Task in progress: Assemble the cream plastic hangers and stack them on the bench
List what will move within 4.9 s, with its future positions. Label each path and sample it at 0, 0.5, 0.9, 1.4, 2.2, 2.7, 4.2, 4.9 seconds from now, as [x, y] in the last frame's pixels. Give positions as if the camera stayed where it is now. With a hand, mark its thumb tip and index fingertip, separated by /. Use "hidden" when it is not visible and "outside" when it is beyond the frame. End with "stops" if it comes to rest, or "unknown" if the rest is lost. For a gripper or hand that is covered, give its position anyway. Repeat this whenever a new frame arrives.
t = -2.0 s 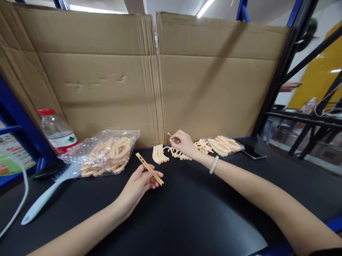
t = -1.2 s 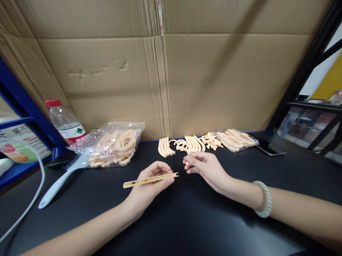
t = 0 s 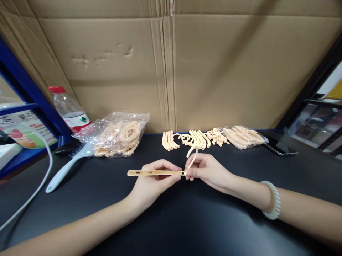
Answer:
cream plastic hanger arm: [156, 173] [156, 181] [157, 180] [156, 166] [154, 163] [153, 162] [158, 166] [157, 170]
cream plastic hanger hook: [194, 151] [190, 152] [194, 158] [190, 154] [177, 150] [178, 149] [180, 159] [176, 172]
cream plastic hanger arm: [206, 139] [206, 139] [206, 139] [206, 139] [208, 141] [206, 136] [199, 154] [199, 158]
left hand: [182, 176]/[178, 173] [184, 180]/[179, 177] [187, 182]/[181, 182] [184, 175]/[176, 176] [182, 170]/[179, 172] [183, 169]/[179, 171] [184, 180]/[181, 178] [186, 185]/[184, 182]
right hand: [185, 175]/[187, 170] [184, 176]/[185, 176] [182, 179]/[187, 177] [182, 173]/[181, 177] [211, 144]/[208, 145] [209, 139]/[206, 141] [189, 172]/[186, 165] [188, 182]/[187, 174]

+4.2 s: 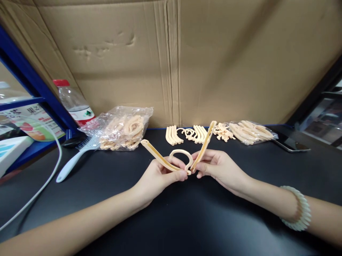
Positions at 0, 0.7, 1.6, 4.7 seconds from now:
cream plastic hanger arm: [162, 159] [161, 164] [158, 154] [172, 158]
cream plastic hanger hook: [185, 153] [181, 165] [174, 145] [191, 142]
left hand: [189, 174]/[186, 171] [191, 179]/[189, 176] [185, 164]/[178, 163] unknown
right hand: [194, 166]/[190, 159] [192, 176]/[192, 168] [202, 153]/[204, 147] [218, 152]/[218, 150]

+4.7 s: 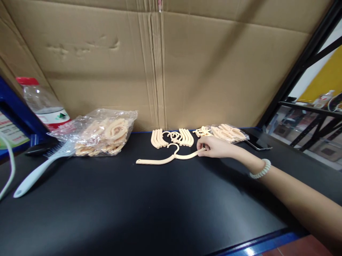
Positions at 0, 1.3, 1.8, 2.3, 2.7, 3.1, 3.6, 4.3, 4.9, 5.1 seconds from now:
cream plastic hanger arm: [153, 140] [153, 140] [153, 140] [153, 140] [153, 140] [150, 145] [148, 142] [138, 145] [142, 154] [140, 156]
cream plastic hanger hook: [167, 134] [167, 134] [167, 134] [167, 134] [167, 134] [167, 133] [176, 128] [168, 123] [182, 132] [184, 137]
right hand: [200, 154]/[201, 152] [200, 154]/[201, 152] [200, 154]/[201, 153] [186, 144]/[184, 141] [177, 144]/[173, 144] [175, 137]/[173, 138] [181, 124]/[180, 125] [163, 123]/[166, 123] [181, 130]/[180, 129] [187, 137]/[183, 134]

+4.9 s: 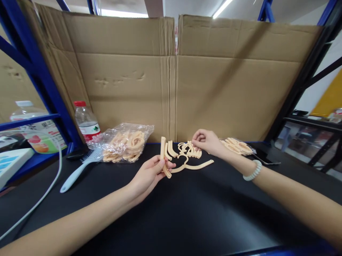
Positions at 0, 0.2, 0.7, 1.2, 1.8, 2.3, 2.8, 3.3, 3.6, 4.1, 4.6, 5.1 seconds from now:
cream plastic hanger arm: [162, 159] [162, 161] [168, 164] [167, 166] [167, 166] [168, 171] [168, 174] [168, 169] [169, 166] [169, 162] stops
cream plastic hanger hook: [192, 144] [195, 148] [189, 166] [195, 162] [202, 157] [195, 158] [193, 159] [195, 160] [194, 160] [188, 158] stops
cream plastic hanger arm: [200, 148] [200, 148] [200, 148] [200, 148] [200, 148] [200, 148] [200, 148] [200, 148] [200, 148] [200, 148] [200, 148] [205, 155]
left hand: [167, 159]/[168, 162] [171, 162]/[168, 165] [179, 170]/[172, 170] [180, 175]/[171, 169] [181, 176]/[171, 169] [182, 179]/[175, 176] [183, 181]/[175, 179] [185, 179]/[177, 176] [185, 176]/[181, 171] [187, 178]/[185, 179] stops
right hand: [192, 141]/[191, 141] [197, 148]/[193, 146] [194, 167]/[197, 168] [200, 160]/[196, 163] [191, 172]/[192, 169] [190, 175]/[188, 177] [189, 177]/[190, 178] [187, 174]/[189, 177] [185, 175]/[186, 177] [194, 156]/[192, 157] [202, 155]/[199, 156] [205, 149]/[201, 152]

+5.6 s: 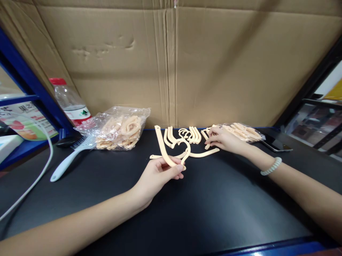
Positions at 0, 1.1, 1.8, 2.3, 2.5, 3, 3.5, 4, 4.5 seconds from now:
cream plastic hanger arm: [164, 151] [161, 153] [162, 156] [165, 157] [166, 157] [164, 158] [157, 156] [166, 160] [170, 162]
cream plastic hanger hook: [186, 144] [181, 148] [174, 156] [177, 159] [178, 160] [181, 155] [184, 142] [192, 142] [190, 144]
cream plastic hanger arm: [208, 140] [196, 144] [201, 148] [195, 153] [196, 153] [195, 155] [204, 149] [208, 158] [207, 159]
left hand: [186, 166]/[185, 166] [185, 167]/[182, 167] [186, 171]/[181, 169] [188, 176]/[184, 173] [189, 176]/[184, 173] [187, 175]/[180, 173] [170, 155]/[166, 157] [169, 164]/[166, 159] [165, 162]/[168, 162]
right hand: [210, 142]/[206, 146] [192, 161]/[198, 160] [189, 165]/[188, 165] [188, 172]/[187, 167] [188, 175]/[187, 171] [185, 177]/[186, 173] [203, 150]/[207, 150] [220, 157]/[223, 154] [216, 158]/[221, 158]

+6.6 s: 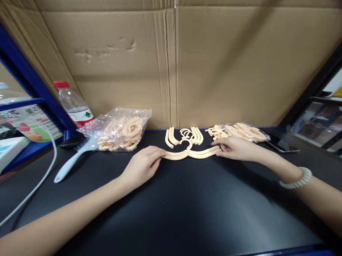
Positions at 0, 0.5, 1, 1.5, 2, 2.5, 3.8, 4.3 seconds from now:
cream plastic hanger hook: [184, 130] [184, 130] [184, 130] [184, 130] [184, 130] [184, 130] [181, 134] [185, 114]
left hand: [159, 158]/[168, 157] [159, 159]/[167, 156] [159, 159]/[167, 156] [160, 159]/[167, 156] [160, 159]/[166, 157] [160, 158]/[166, 156] [173, 134]/[169, 130] [171, 135]/[169, 131]
right hand: [217, 153]/[213, 147] [220, 149]/[214, 148] [219, 149]/[214, 150] [219, 148]/[215, 151] [218, 148]/[215, 151] [219, 148]/[215, 151] [178, 134]/[182, 134] [184, 116]/[188, 121]

